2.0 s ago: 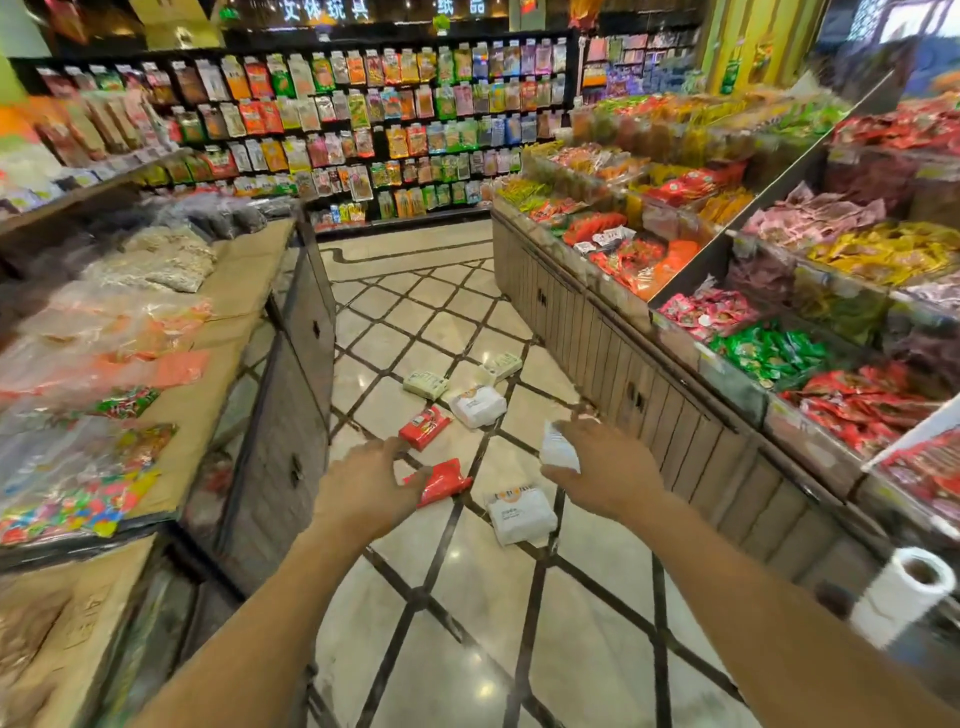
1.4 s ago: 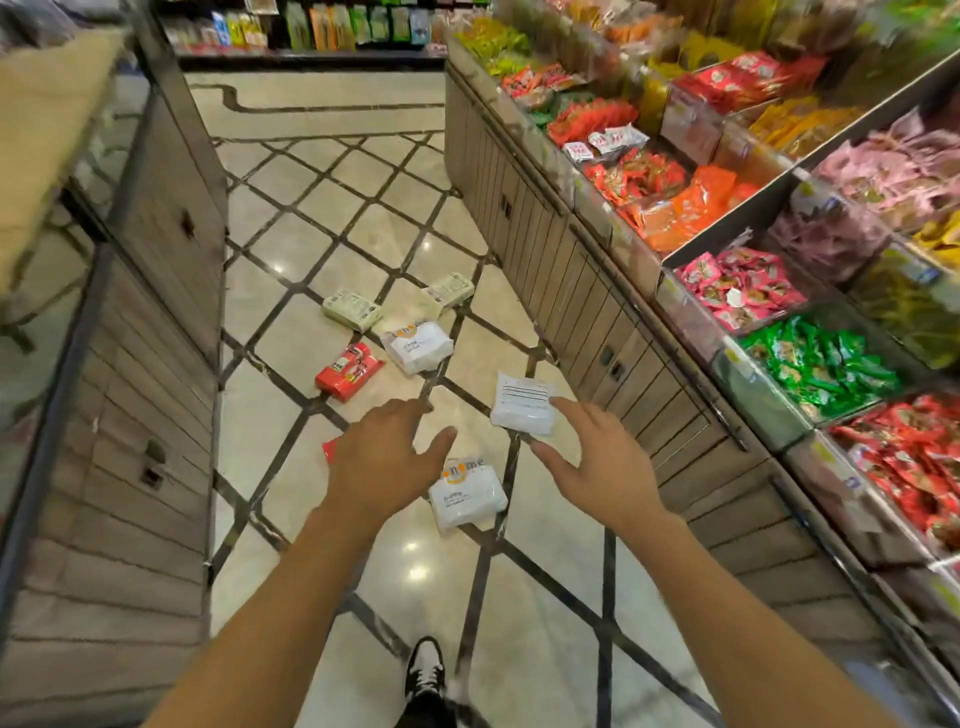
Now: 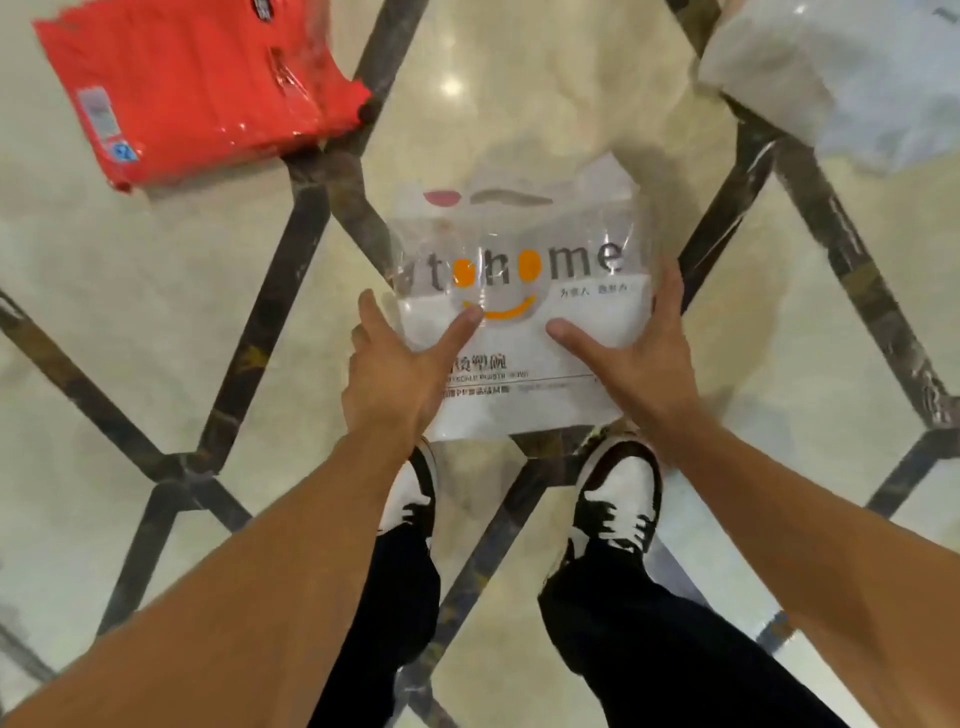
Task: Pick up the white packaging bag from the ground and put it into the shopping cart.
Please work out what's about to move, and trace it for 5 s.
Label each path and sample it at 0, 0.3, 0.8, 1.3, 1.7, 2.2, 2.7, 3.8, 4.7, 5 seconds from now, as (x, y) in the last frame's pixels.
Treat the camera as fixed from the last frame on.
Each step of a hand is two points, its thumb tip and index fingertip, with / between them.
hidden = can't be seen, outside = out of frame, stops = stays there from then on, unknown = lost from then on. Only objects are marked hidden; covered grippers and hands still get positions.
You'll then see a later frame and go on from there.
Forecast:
white tohome plastic bowl bag: (522, 303) (527, 303) hidden hidden hidden hidden hidden hidden outside outside
left hand: (477, 305)/(379, 288) (487, 305)/(430, 303) unknown

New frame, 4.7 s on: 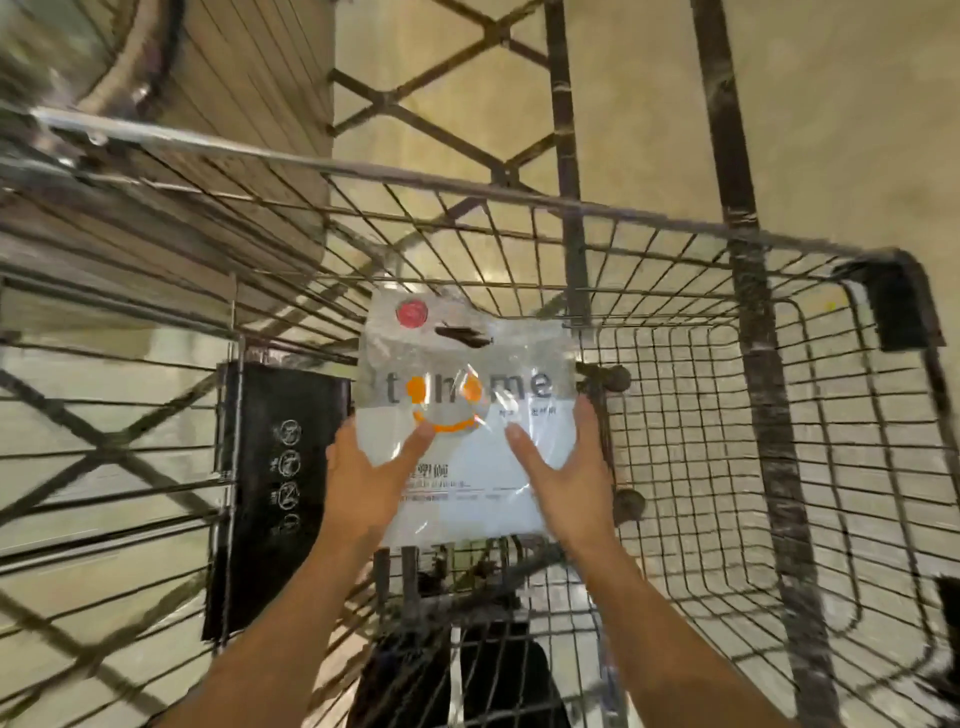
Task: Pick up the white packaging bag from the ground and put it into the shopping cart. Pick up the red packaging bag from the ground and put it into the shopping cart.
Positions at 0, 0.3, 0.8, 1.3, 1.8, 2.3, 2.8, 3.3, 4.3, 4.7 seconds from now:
white tohome plastic bowl bag: (466, 422) (456, 414) (445, 420) (445, 420) hidden hidden hidden hidden hidden hidden
left hand: (434, 418)/(397, 422) (425, 400)/(382, 416) (403, 383)/(375, 346) unknown
right hand: (508, 427)/(578, 389) (493, 408)/(551, 383) (464, 378)/(536, 330) unknown

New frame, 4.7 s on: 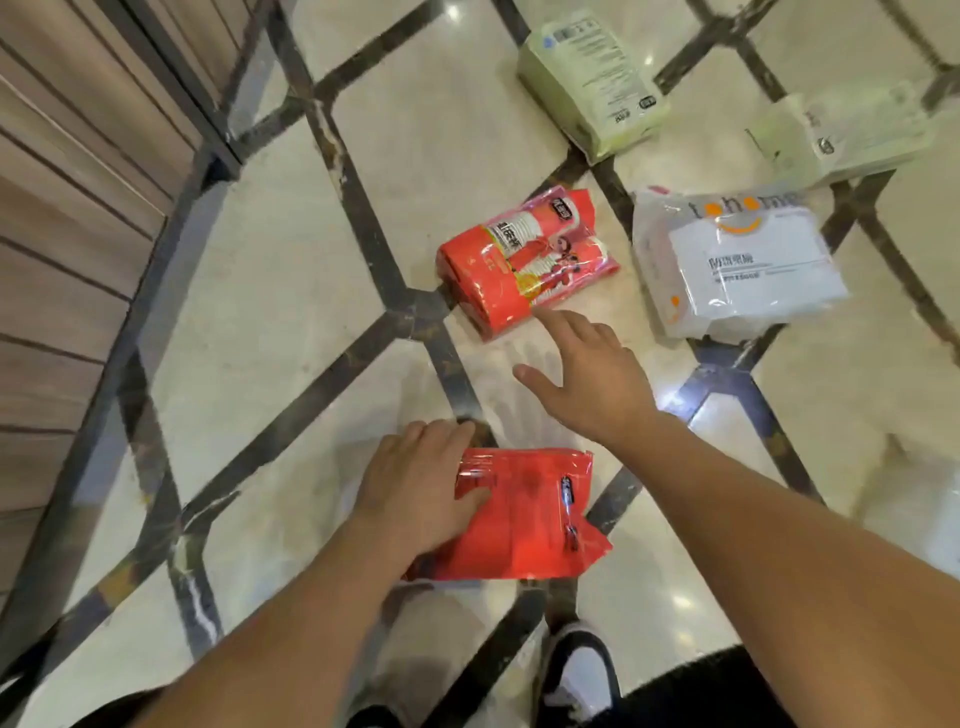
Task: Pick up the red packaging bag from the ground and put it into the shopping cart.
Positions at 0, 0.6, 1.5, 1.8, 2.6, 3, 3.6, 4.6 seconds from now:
plain red bag with barcode: (507, 515) (479, 508) (335, 451) (378, 418) (382, 373) hidden hidden hidden
red paper cup bag with cartoon figures: (525, 260) (521, 256) (516, 336) (505, 371) (584, 329) hidden hidden hidden
left hand: (495, 483)/(476, 416) (466, 510)/(468, 431) (335, 475)/(322, 445) (392, 422)/(372, 398) (389, 351)/(329, 354) unknown
right hand: (516, 365)/(537, 307) (492, 331)/(505, 279) (541, 385)/(560, 331) (493, 378)/(548, 346) (584, 320)/(642, 270) unknown

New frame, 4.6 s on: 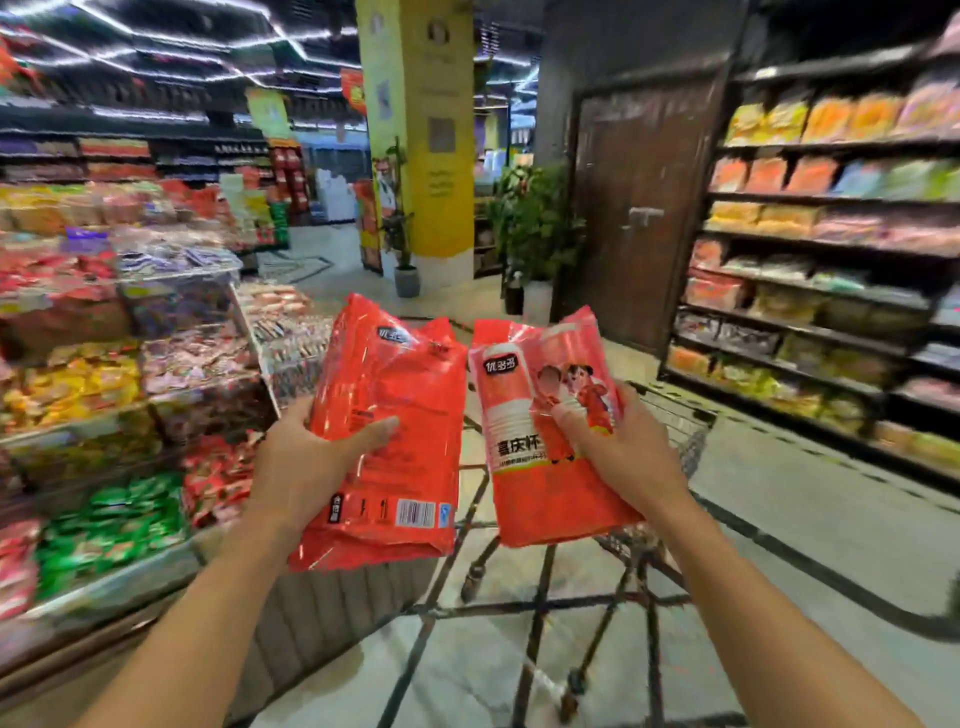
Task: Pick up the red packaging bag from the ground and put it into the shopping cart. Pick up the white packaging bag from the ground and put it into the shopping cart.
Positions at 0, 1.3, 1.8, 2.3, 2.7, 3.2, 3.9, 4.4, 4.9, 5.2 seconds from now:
plain red bag with barcode: (384, 438) (631, 340) (614, 376) (593, 437) (574, 453) (569, 451) (611, 396) hidden hidden hidden
red paper cup bag with cartoon figures: (552, 431) (700, 347) (659, 366) (622, 423) (595, 453) (592, 450) (629, 385) hidden hidden hidden
left hand: (397, 424)/(360, 415) (643, 327)/(617, 334) (609, 379)/(598, 380) (595, 426)/(577, 447) (578, 449)/(556, 458) (572, 452)/(542, 451) (550, 376)/(516, 380) (569, 500)/(511, 575) unknown
right hand: (557, 409)/(582, 389) (707, 332)/(719, 327) (658, 362)/(661, 359) (619, 414)/(620, 418) (598, 445)/(599, 444) (589, 436)/(598, 443) (549, 369)/(518, 367) (510, 399)/(449, 393) (336, 620)/(197, 588) outside

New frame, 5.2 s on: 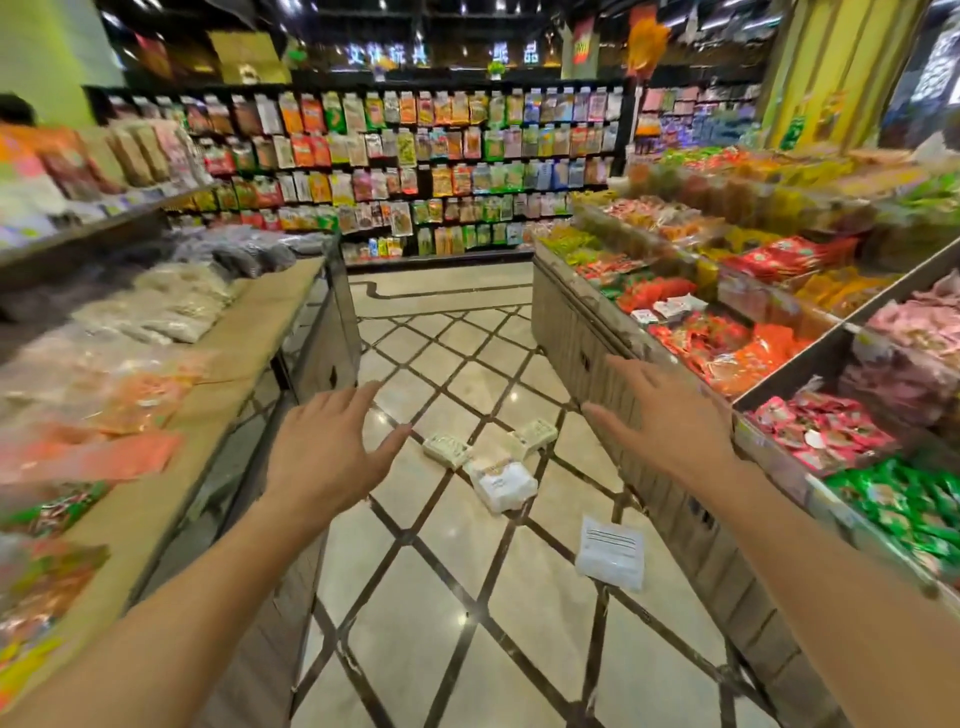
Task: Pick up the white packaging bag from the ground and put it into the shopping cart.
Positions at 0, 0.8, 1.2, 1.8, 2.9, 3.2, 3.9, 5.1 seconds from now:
white tohome plastic bowl bag: (502, 483) (502, 483) (502, 483) (502, 483) (500, 479) (496, 463) (528, 299) (675, 346)
left hand: (411, 417)/(375, 374) (423, 306)/(406, 299) (439, 293)/(426, 292) (467, 340)/(455, 339) (493, 472)/(475, 482) (488, 453)/(474, 461) (519, 284)/(511, 291) (648, 270)/(702, 297)
right hand: (585, 397)/(608, 352) (488, 299)/(505, 282) (487, 294)/(501, 284) (499, 337)/(509, 342) (507, 467)/(523, 464) (506, 452)/(516, 452) (549, 294)/(559, 302) (626, 282)/(687, 366)

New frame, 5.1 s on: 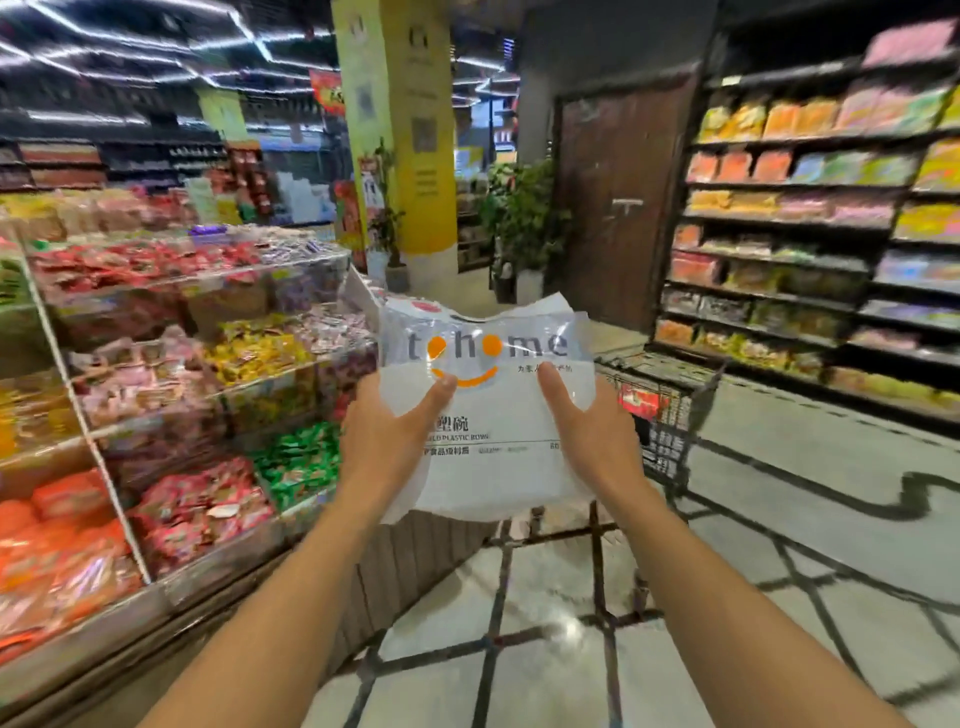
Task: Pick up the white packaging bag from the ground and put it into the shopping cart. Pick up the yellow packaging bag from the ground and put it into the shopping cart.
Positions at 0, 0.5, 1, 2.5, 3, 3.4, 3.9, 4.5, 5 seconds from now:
white tohome plastic bowl bag: (480, 408) (722, 374) (774, 319) (668, 317) (637, 356) (626, 380) (632, 368) (674, 329) hidden
left hand: (450, 374)/(416, 378) (711, 340)/(666, 346) (761, 292)/(739, 305) (660, 310)/(639, 325) (626, 358)/(612, 369) (620, 378)/(608, 390) (621, 365)/(602, 378) (634, 307)/(606, 316) (731, 355)/(729, 361)
right hand: (545, 359)/(558, 375) (780, 351)/(798, 364) (819, 290)/(839, 308) (675, 310)/(680, 311) (638, 345)/(639, 352) (631, 368)/(632, 374) (627, 361)/(626, 360) (626, 299)/(593, 302) (669, 321)/(626, 306)

